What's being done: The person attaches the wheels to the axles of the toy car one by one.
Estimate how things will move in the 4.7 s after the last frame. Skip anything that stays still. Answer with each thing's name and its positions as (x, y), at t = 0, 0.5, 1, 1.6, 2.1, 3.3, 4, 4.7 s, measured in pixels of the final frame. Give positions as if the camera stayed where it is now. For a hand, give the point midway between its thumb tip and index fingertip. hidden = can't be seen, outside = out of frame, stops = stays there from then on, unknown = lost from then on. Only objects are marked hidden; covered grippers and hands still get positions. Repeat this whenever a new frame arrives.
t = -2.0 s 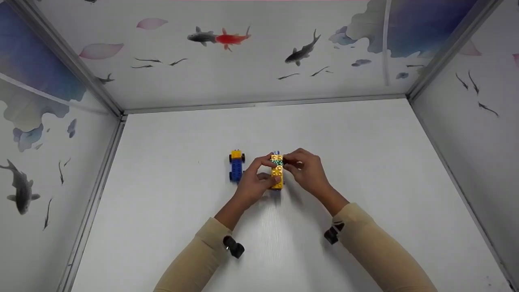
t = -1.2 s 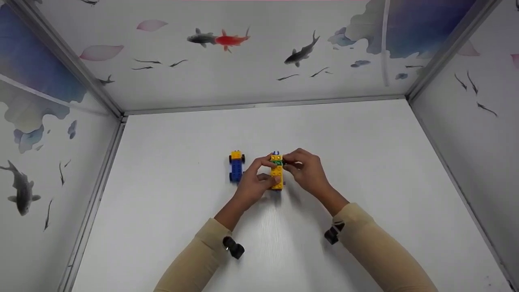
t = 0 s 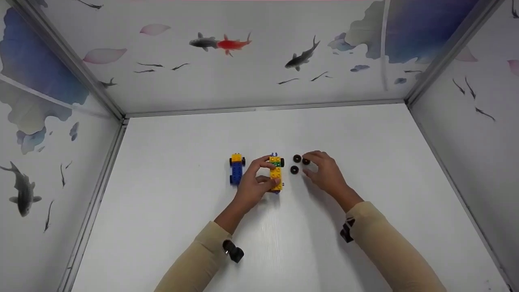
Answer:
small black wheel: (306, 161) (305, 161) (309, 167) (310, 165) (303, 164) (286, 178) stops
right hand: (306, 165) (308, 165) (310, 170) (310, 166) (303, 166) (288, 179) (286, 181) (284, 182)

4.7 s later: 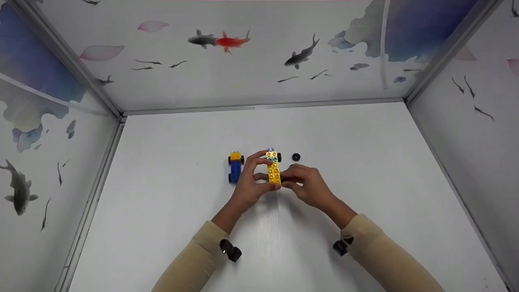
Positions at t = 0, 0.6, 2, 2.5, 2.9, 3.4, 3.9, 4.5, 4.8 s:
yellow toy car with green brick: (273, 168) (274, 168) (279, 171) (276, 168) (280, 167) (279, 173) (277, 183) (276, 173) (275, 173)
small black wheel: (279, 157) (280, 157) hidden hidden (291, 171) (286, 185) (271, 195) (270, 186) (269, 187)
small black wheel: (283, 178) (284, 178) (287, 183) (277, 181) (271, 177) (266, 175) (267, 169) (267, 162) (267, 165)
left hand: (281, 175) (281, 175) (280, 164) (272, 162) (266, 158) (265, 155) (271, 155) (279, 162) (280, 169)
right hand: (283, 181) (284, 181) (280, 154) (285, 153) (290, 160) (288, 175) (281, 190) (280, 182) (280, 182)

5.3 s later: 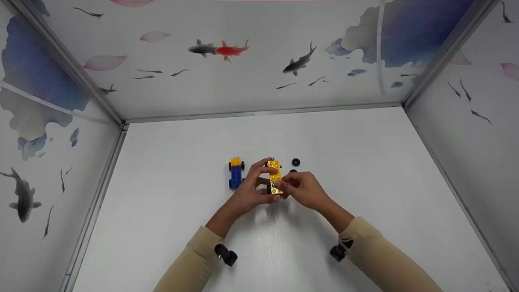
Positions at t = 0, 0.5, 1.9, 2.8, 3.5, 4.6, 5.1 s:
small black wheel: (293, 171) hidden (296, 170) (284, 167) stops
right hand: (280, 186) (292, 173) (297, 173) (285, 168) stops

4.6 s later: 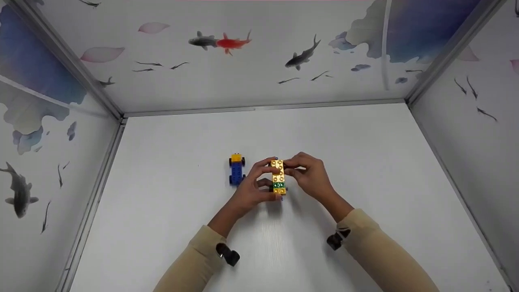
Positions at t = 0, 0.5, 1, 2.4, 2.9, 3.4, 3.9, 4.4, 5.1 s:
small black wheel: (297, 158) (297, 158) (297, 158) (299, 167) (299, 165) (298, 165) (295, 168) (287, 177) (285, 180)
right hand: (286, 168) (286, 168) (297, 164) (302, 168) (301, 165) (298, 167) (294, 171) (288, 179) (287, 183)

